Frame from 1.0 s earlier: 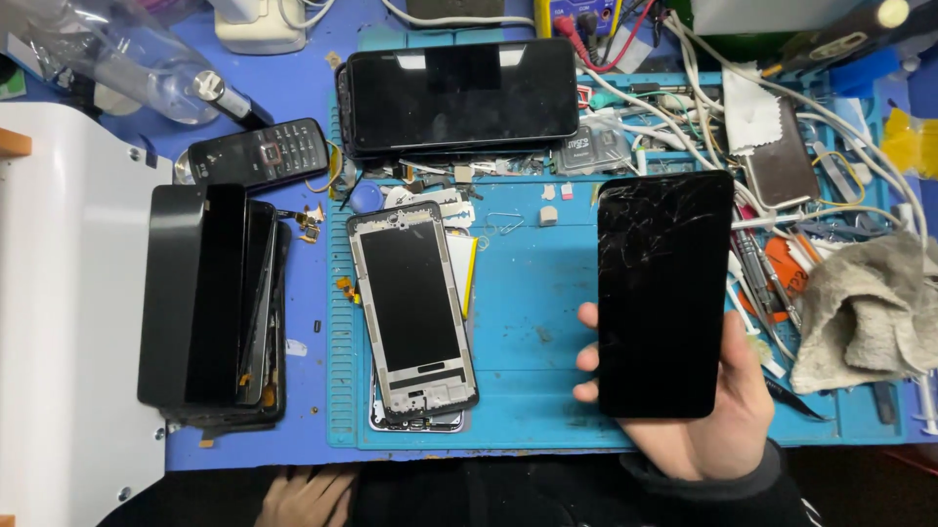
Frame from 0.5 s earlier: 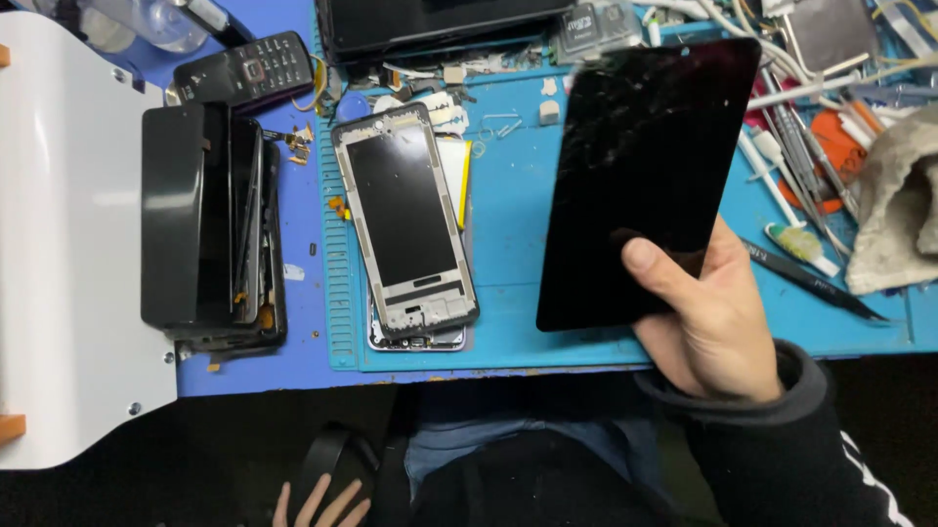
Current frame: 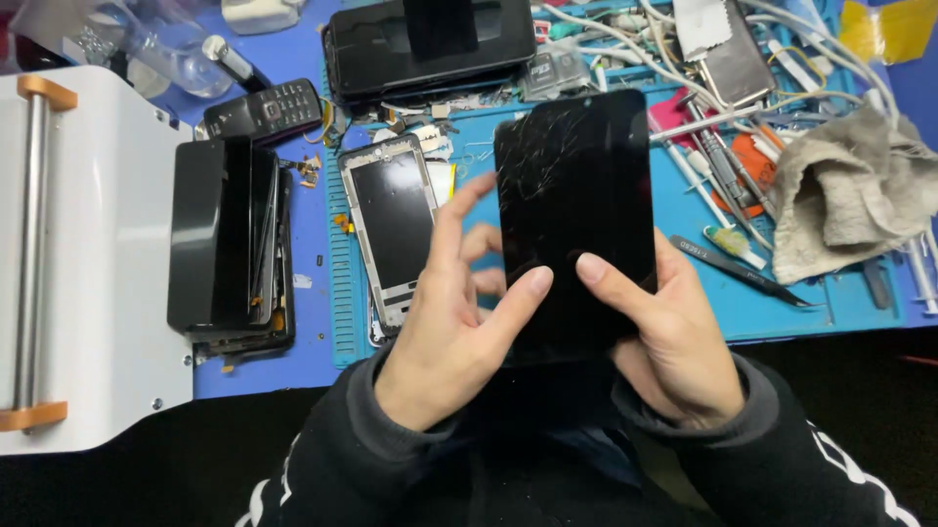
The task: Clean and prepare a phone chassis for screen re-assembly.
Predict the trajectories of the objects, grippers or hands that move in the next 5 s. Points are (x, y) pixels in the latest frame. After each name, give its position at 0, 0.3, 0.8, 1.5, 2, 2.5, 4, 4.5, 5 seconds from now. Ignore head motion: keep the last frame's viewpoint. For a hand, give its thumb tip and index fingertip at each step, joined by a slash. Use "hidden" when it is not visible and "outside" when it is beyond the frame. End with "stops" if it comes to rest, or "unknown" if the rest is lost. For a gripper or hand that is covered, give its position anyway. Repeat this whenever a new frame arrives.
cracked black phone screen: (576, 227) (436, 231) (476, 235) (542, 232) hidden hidden hidden hidden hidden
phone display with silver back and flex cable: hidden (584, 214) (562, 218) (483, 263) (416, 301) (369, 322) (426, 322) (422, 327) (427, 318)
left hand: (536, 285)/(478, 179) (414, 273)/(405, 215) (455, 282)/(434, 216) (505, 321)/(419, 203) (428, 393)/(386, 231) (344, 415)/(327, 223) (343, 472)/(341, 232) (324, 492)/(320, 240) (340, 483)/(329, 238)
right hand: (593, 260)/(581, 210) (676, 193)/(550, 193) (619, 202)/(501, 197) (545, 278)/(528, 230) (470, 347)/(466, 256) (509, 381)/(572, 212) (538, 334)/(520, 257) (541, 335)/(519, 260) (541, 332)/(525, 250)

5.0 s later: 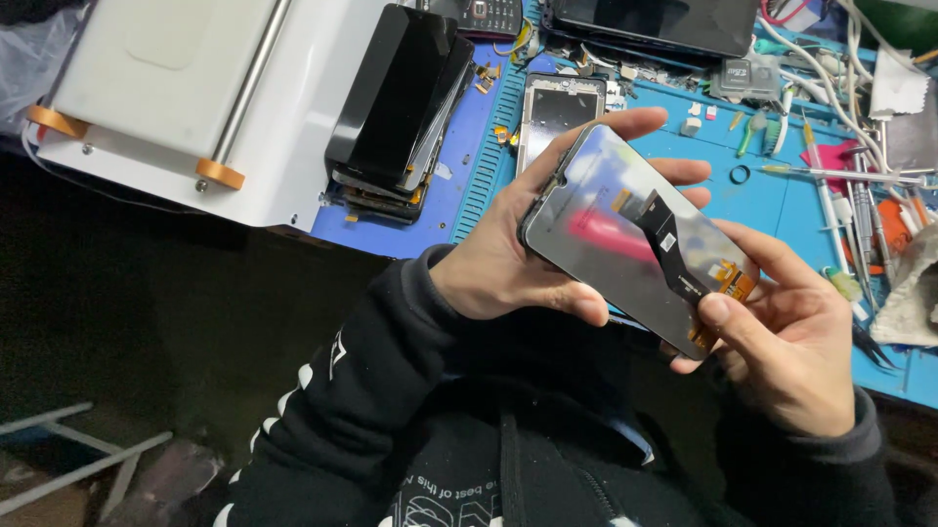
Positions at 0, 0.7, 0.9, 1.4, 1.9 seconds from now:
phone display with silver back and flex cable: (639, 242) (566, 307) (560, 307) (467, 364) (393, 428)
left hand: (599, 323)/(634, 127) (553, 370)/(549, 219) (396, 381)/(381, 307) (311, 469)/(291, 408) outside/(269, 511)
right hand: (709, 303)/(710, 230) (570, 370)/(597, 262) (551, 374)/(563, 275) (469, 421)/(465, 332) (388, 486)/(384, 419)

